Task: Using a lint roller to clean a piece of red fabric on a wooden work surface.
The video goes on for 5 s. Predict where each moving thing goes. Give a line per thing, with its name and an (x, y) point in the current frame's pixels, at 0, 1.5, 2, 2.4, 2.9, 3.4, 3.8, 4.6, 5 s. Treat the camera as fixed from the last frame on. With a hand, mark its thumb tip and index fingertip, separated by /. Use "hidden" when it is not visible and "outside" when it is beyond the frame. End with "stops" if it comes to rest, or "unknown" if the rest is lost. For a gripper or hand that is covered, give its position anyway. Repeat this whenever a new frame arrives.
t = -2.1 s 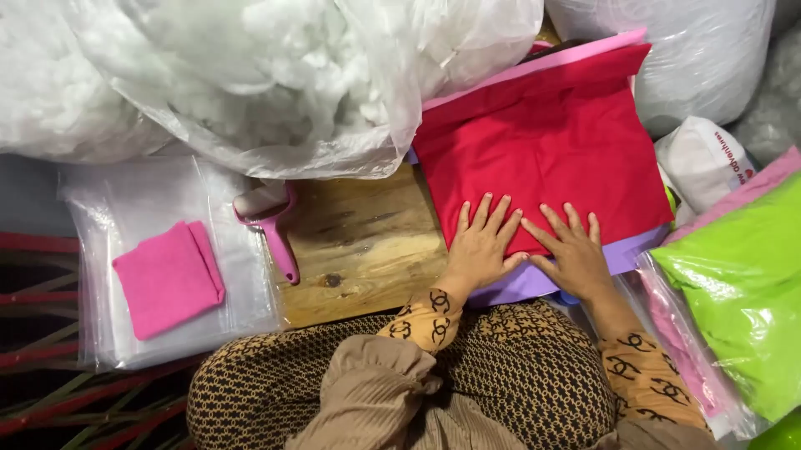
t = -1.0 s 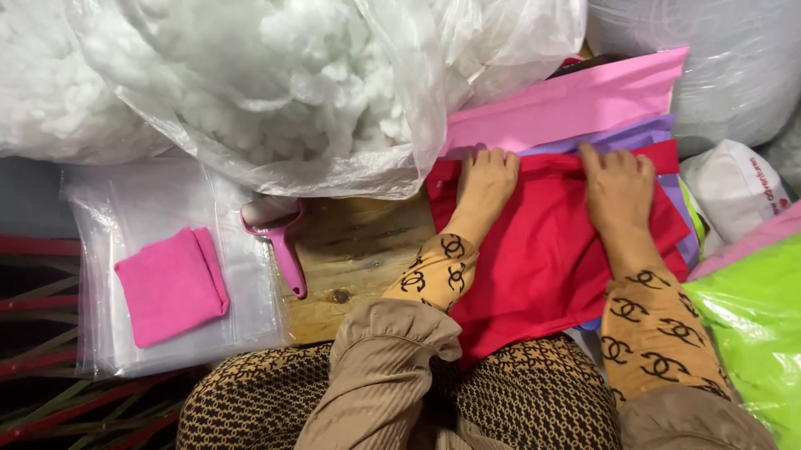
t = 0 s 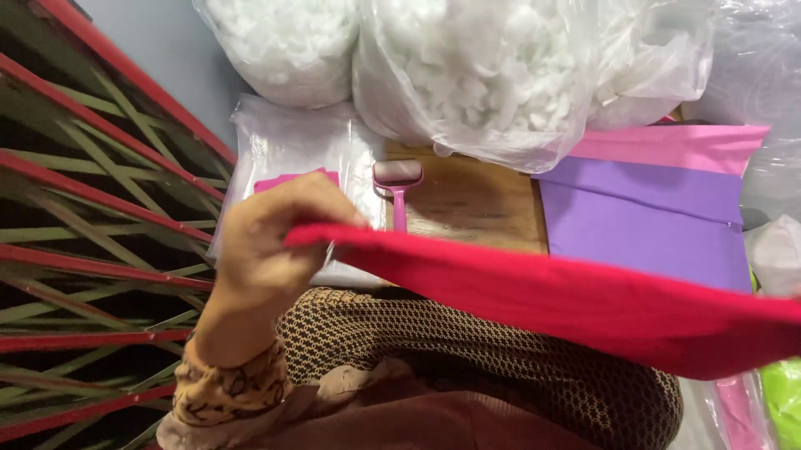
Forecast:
red fabric piece: (576, 300) (488, 256) (488, 256) (488, 256) (488, 256) (488, 256) (488, 256) (497, 241) (497, 251)
large plastic bag of white stuffing: (473, 69) (477, 39) (475, 42) (477, 37) (483, 48) (465, 80) stops
left hand: (340, 241)/(363, 222) (469, 20)/(471, 19) (473, 20)/(452, 6) unknown

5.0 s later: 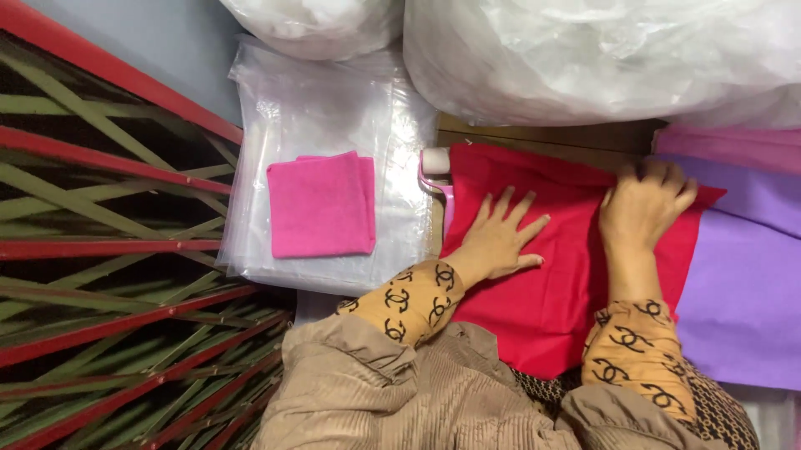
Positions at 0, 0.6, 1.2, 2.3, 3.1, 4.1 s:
red fabric piece: (563, 256) (509, 231) (503, 230) (526, 226) (540, 224) (504, 221)
pink lint roller: (438, 179) (438, 179) (438, 179) (438, 179) (400, 164) (572, 225)
purple fabric piece: (748, 294) (748, 294) (764, 307) (724, 247) stops
left hand: (545, 255)/(545, 212) (475, 241)/(487, 165) (721, 281)/(743, 247) (514, 259)/(500, 215) (419, 175)/(420, 164) (452, 287)/(456, 212)
right hand: (616, 187)/(623, 170) (542, 198)/(555, 170) outside (526, 236)/(532, 195) (421, 189)/(428, 181) (591, 235)/(593, 208)

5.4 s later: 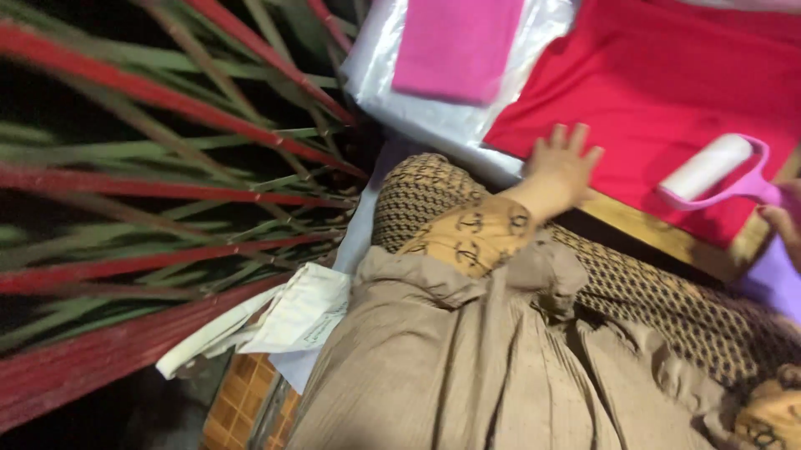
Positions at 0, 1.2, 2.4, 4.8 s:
red fabric piece: (657, 106) (670, 104) (662, 104) (676, 110)
pink lint roller: hidden (693, 187) (697, 210) hidden
left hand: (594, 197)/(599, 148) (566, 175)/(592, 112) (593, 167)/(601, 97) (567, 195)/(611, 123)

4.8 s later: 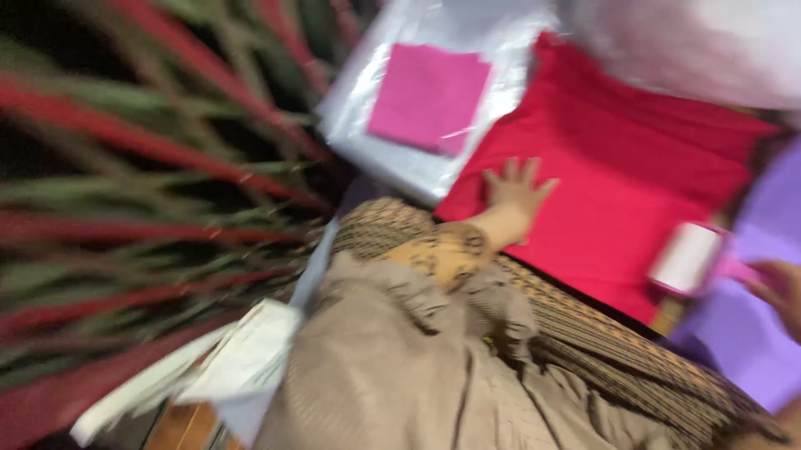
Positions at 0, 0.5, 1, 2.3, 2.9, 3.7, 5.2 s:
red fabric piece: (607, 175) (582, 182) (582, 182) (586, 184) (591, 162) (595, 164) (588, 170)
pink lint roller: hidden (713, 254) (701, 237) (666, 217) (640, 220) (647, 248) (598, 241)
left hand: (517, 243)/(554, 181) (519, 244)/(538, 188) (524, 244)/(549, 187) (547, 220)/(558, 170) (548, 198)/(564, 141) (525, 248)/(540, 208) (524, 236)/(551, 181)

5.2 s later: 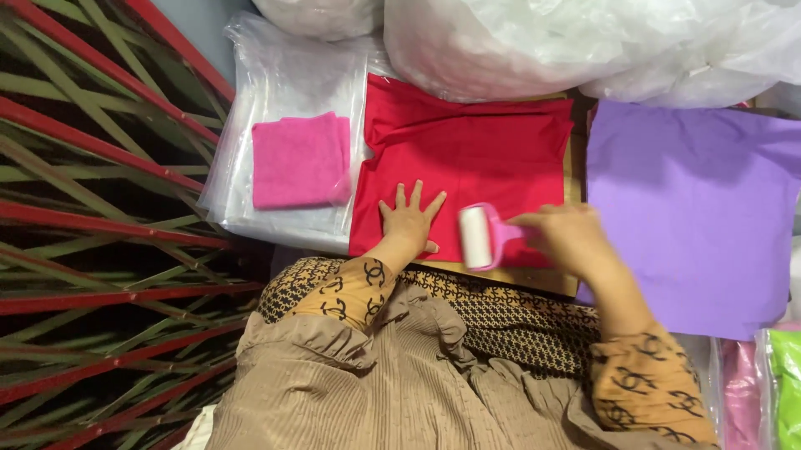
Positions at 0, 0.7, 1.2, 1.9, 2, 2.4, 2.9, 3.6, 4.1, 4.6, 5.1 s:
red fabric piece: (466, 177) (465, 178) (467, 190) (469, 193) (470, 193) (469, 199) (473, 211) (479, 210) (474, 208) (473, 210) (467, 209)
pink lint roller: (493, 235) (499, 234) (501, 222) (573, 203) (593, 209) (589, 238) (548, 216) (590, 189) (596, 172) (599, 170) (556, 176)
left hand: (436, 251)/(441, 196) (434, 253)/(438, 191) (431, 274)/(444, 217) (451, 254)/(453, 188) (452, 254)/(453, 188) (448, 265)/(452, 200) (435, 276)/(438, 232) (453, 202)/(441, 177) (449, 208)/(454, 153) (443, 216)/(444, 155) (457, 233)/(465, 168)
right hand: (535, 242)/(522, 227) (538, 244)/(523, 226) (540, 234)/(528, 215) (599, 210)/(589, 194) (614, 215)/(608, 200) (622, 244)/(613, 240) (583, 227)/(572, 210) (610, 191)/(605, 174) (617, 174)/(614, 159) (625, 178)/(621, 158) (576, 188)/(577, 168)

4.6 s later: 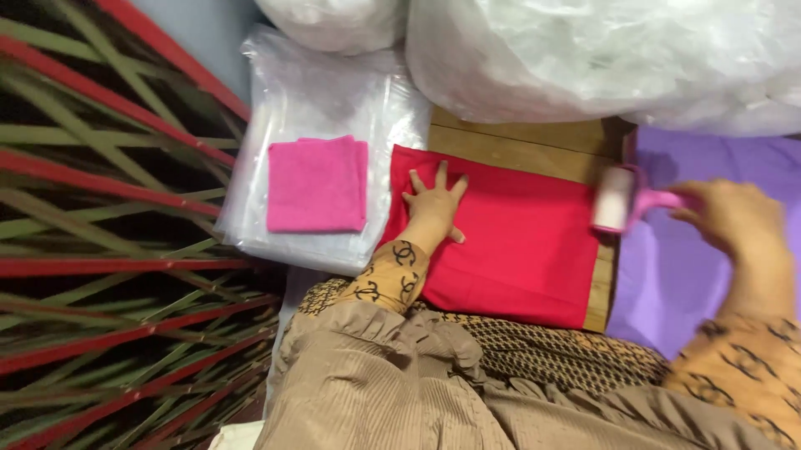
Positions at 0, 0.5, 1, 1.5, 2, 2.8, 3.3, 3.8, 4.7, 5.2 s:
red fabric piece: (494, 238) (487, 237) (489, 212) (485, 213) (486, 200) (488, 206) (487, 198) (495, 213) (463, 202) (567, 290)
pink lint roller: (632, 200) (585, 207) (579, 214) (539, 238) (535, 238) (616, 284) (594, 259) (559, 252) (556, 251) (643, 308)
left hand: (462, 243)/(465, 177) (477, 262)/(487, 192) (466, 218)/(483, 147) (479, 282)/(486, 216) (468, 247)/(490, 175) (454, 313)/(458, 263) (476, 293)/(484, 254) (510, 258)/(509, 251) (549, 174)/(557, 170) (483, 182)/(483, 193)
right hand: (661, 211)/(658, 189) (608, 223)/(609, 199) (608, 231)/(608, 212) (581, 248)/(569, 229) (575, 247)/(567, 228) (645, 302)/(640, 280) (631, 278)/(622, 254) (575, 293)/(582, 275) (560, 290)/(570, 277) (700, 362)/(727, 352)

